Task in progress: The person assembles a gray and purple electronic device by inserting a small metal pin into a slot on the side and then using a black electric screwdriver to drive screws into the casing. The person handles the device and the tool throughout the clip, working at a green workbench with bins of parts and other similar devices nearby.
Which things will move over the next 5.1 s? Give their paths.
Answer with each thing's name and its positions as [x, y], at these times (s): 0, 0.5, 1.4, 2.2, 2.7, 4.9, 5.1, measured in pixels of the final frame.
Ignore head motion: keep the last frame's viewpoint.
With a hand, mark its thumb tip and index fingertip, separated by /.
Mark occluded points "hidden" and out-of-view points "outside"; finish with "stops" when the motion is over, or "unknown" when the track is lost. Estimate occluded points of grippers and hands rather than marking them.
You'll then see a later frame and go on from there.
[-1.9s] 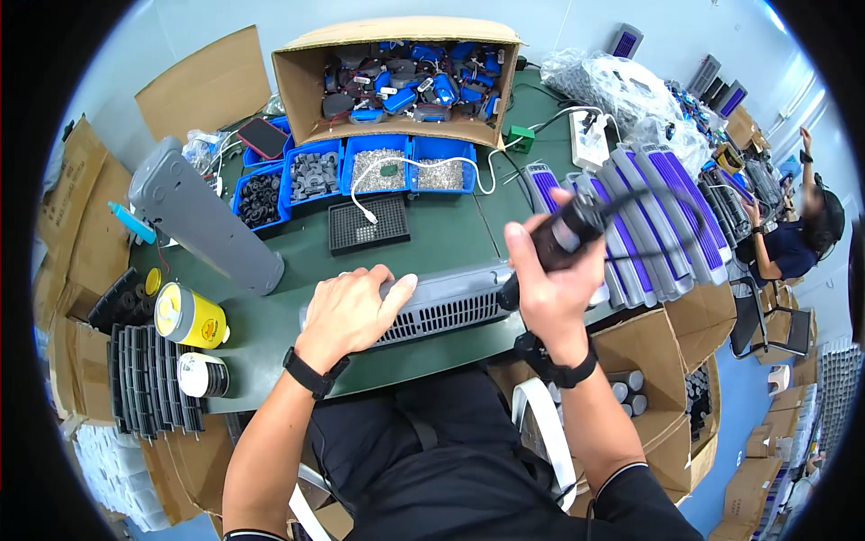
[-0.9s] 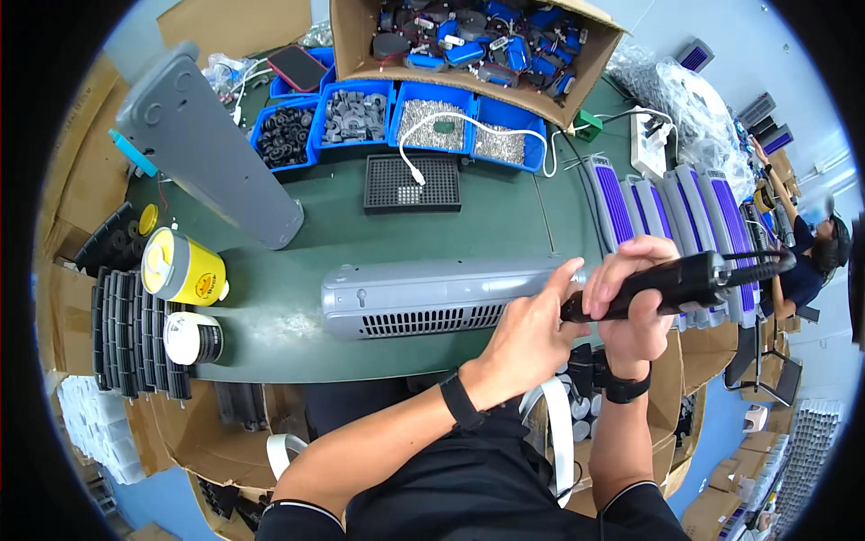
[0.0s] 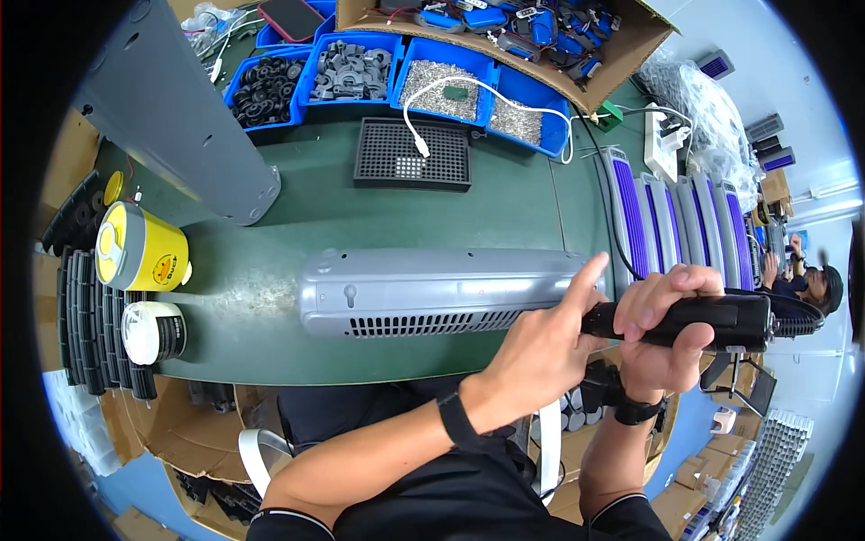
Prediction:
gray and purple tower fan: [446, 291] [443, 290] [469, 282] [476, 283] [476, 284] [461, 284] [461, 284]
black electric screwdriver: [683, 322] [680, 320] [689, 311] [683, 296] [678, 290] [696, 331] [727, 344]
left hand: [595, 342]/[600, 259] [592, 345]/[589, 250] [496, 297]/[432, 244] [485, 282]/[430, 239] [487, 283]/[433, 242] [124, 437]/[116, 425] [157, 452]/[128, 419]
right hand: [708, 344]/[683, 276] [708, 351]/[681, 276] [671, 332]/[661, 282] [747, 285]/[598, 243] [729, 277]/[655, 260] [781, 339]/[747, 284] [794, 359]/[760, 285]

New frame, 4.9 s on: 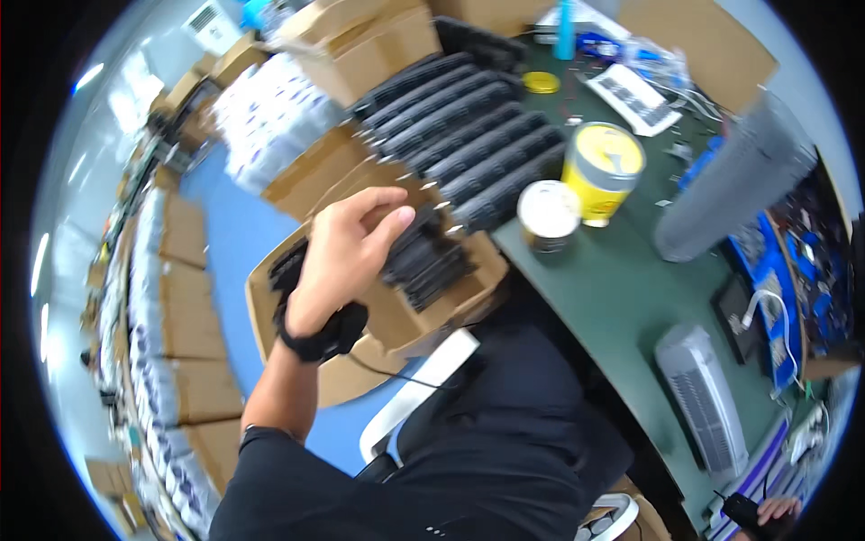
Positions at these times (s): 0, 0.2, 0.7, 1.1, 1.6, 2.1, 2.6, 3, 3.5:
black electric screwdriver: [757, 521] [762, 536] outside [767, 533] hidden outside [647, 526] stops
small silver screw: hidden hidden hidden hidden [772, 303] [713, 376] [689, 414] [687, 425] [683, 427]
left hand: [410, 219]/[402, 200] [592, 312]/[601, 269] [772, 305]/[771, 298] [751, 293]/[751, 289] [769, 300]/[769, 293] [711, 372]/[716, 368] [686, 407]/[697, 408] [683, 418]/[695, 421] [680, 419]/[692, 422]

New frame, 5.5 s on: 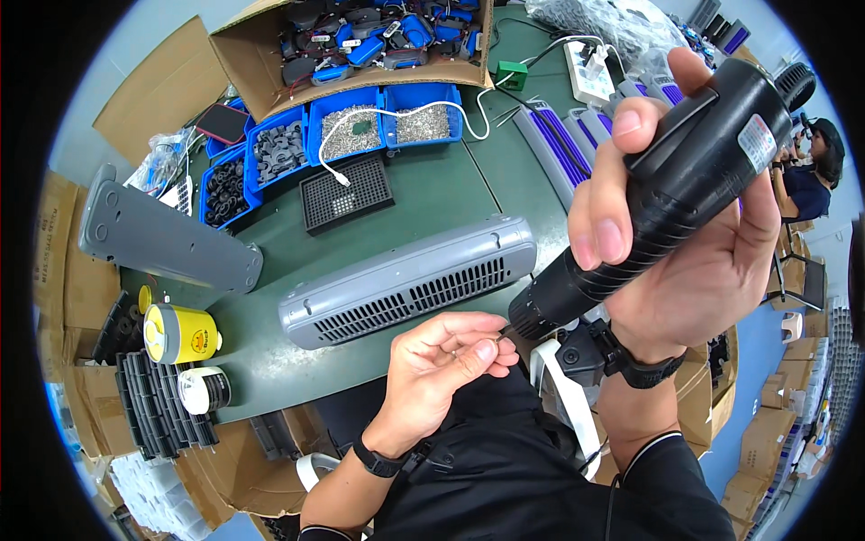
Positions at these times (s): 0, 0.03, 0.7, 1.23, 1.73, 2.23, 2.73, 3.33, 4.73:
gray and purple tower fan: [407, 283] [407, 283] [407, 283] [413, 281] [413, 277] [411, 276] [411, 276] [452, 261] [449, 264]
black electric screwdriver: [655, 203] [657, 203] [648, 196] [574, 222] [572, 230] [570, 229] [568, 222] [518, 248] [452, 255]
left hand: [488, 346]/[498, 321] [488, 346]/[499, 321] [376, 327]/[352, 275] [373, 329]/[334, 270] [368, 323]/[333, 266] [367, 323]/[335, 267] [365, 321]/[335, 267] [404, 316]/[360, 275] [407, 314]/[362, 272]
right hand: [771, 174]/[662, 41] [773, 173]/[661, 40] [816, 236]/[610, 61] [671, 280]/[547, 148] [616, 295]/[532, 160] [611, 285]/[530, 158] [611, 275]/[529, 157] [637, 325]/[494, 152] [464, 319]/[412, 186]

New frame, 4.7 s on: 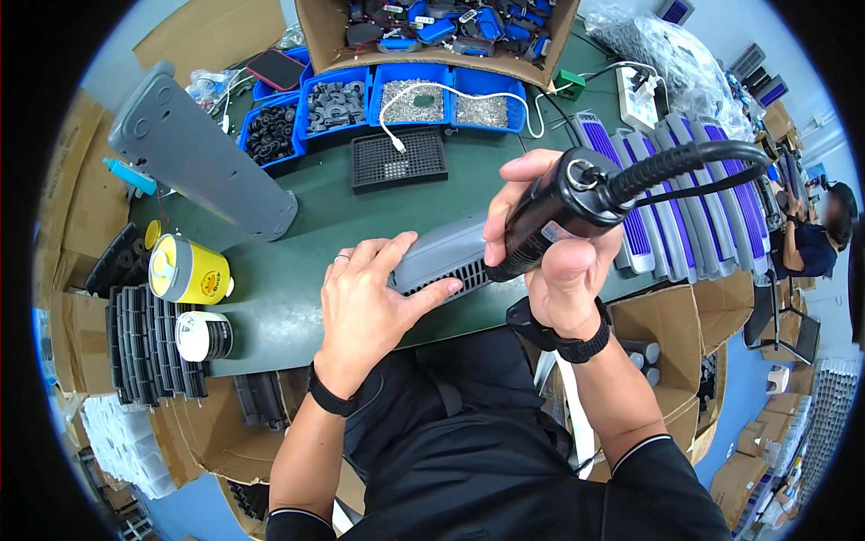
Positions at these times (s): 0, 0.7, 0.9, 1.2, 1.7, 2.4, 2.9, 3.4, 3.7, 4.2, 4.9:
gray and purple tower fan: [489, 248] [482, 258] [478, 256] [477, 255] [474, 252] [463, 260] [463, 260] [462, 253] [434, 268] [425, 271] [423, 271]
black electric screwdriver: [551, 219] [405, 316] [332, 266] [349, 308] [332, 300] [330, 202] [328, 202] [371, 174] [487, 132] [429, 156] [418, 156]
left hand: [445, 287]/[406, 238] [380, 242]/[390, 237] [377, 249]/[390, 240] [378, 245]/[389, 237] [372, 243]/[381, 231] [361, 264]/[358, 238] [366, 265]/[360, 239] [379, 263]/[358, 238] [327, 271]/[314, 245] [328, 275]/[318, 249] [328, 279]/[315, 249]
right hand: [580, 268]/[506, 155] [461, 432]/[393, 227] [329, 281]/[338, 183] [354, 371]/[363, 202] [355, 375]/[337, 211] [326, 226]/[325, 157] [325, 305]/[322, 154] [445, 188]/[352, 93] [579, 93]/[476, 52] [410, 184]/[433, 114] [412, 176]/[415, 116]

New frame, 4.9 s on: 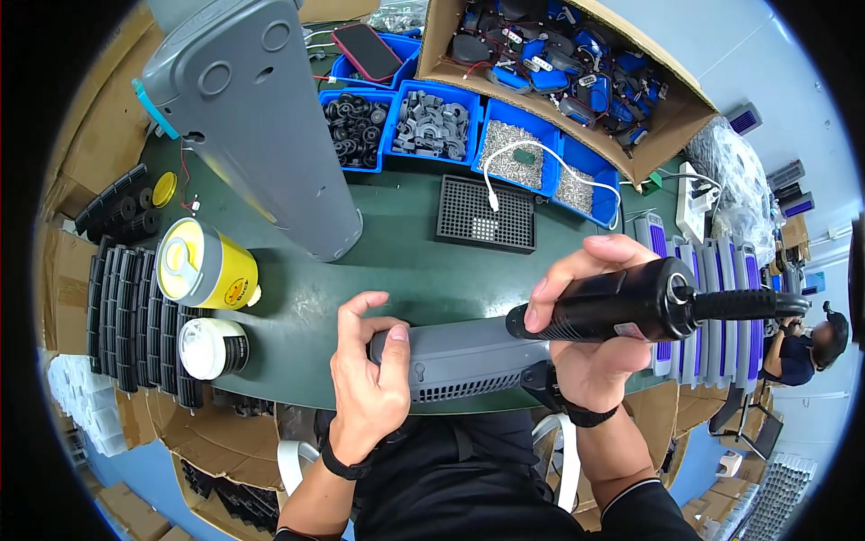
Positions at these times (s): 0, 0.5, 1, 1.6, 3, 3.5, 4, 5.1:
gray and purple tower fan: [500, 354] [501, 355] [468, 358] [466, 356] [466, 353] [466, 344] [476, 359] [474, 358]
black electric screwdriver: [605, 306] [605, 300] [683, 281] [660, 302] [646, 292] [625, 310] stops
left hand: [392, 334]/[382, 295] [390, 334]/[380, 296] [341, 330]/[331, 291] [337, 334]/[329, 301] [366, 405]/[342, 314] [367, 395]/[343, 295] [332, 320]/[354, 308] [320, 319]/[355, 308]
right hand: [643, 371]/[584, 230] [633, 365]/[576, 231] [745, 313]/[683, 212] [698, 345]/[657, 241] [648, 252]/[655, 234] [602, 304]/[575, 276] [575, 373]/[579, 301] [578, 366]/[576, 308]

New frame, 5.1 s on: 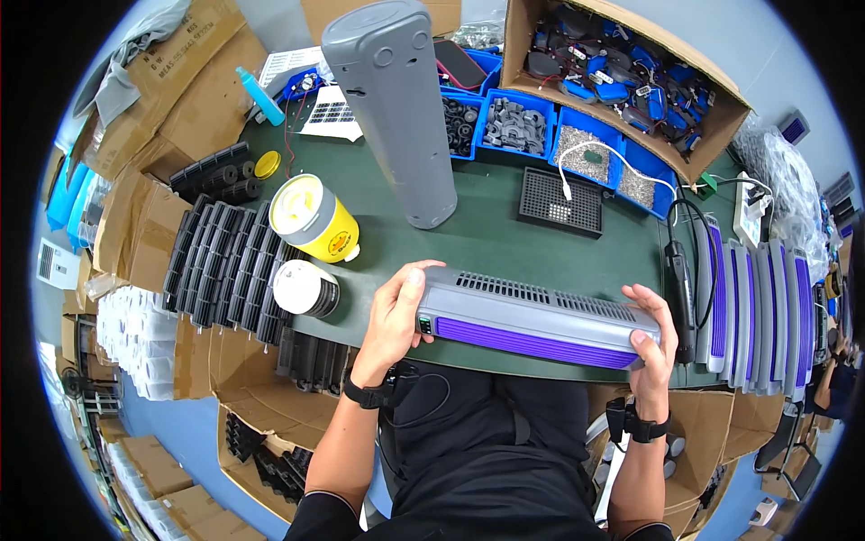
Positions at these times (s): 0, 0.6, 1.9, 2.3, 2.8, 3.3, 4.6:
right hand: [635, 339]/[636, 289] [636, 336]/[635, 286] [624, 341]/[639, 307] [625, 351]/[634, 318] [628, 350]/[637, 322] [634, 347]/[638, 321] [635, 358]/[640, 320]

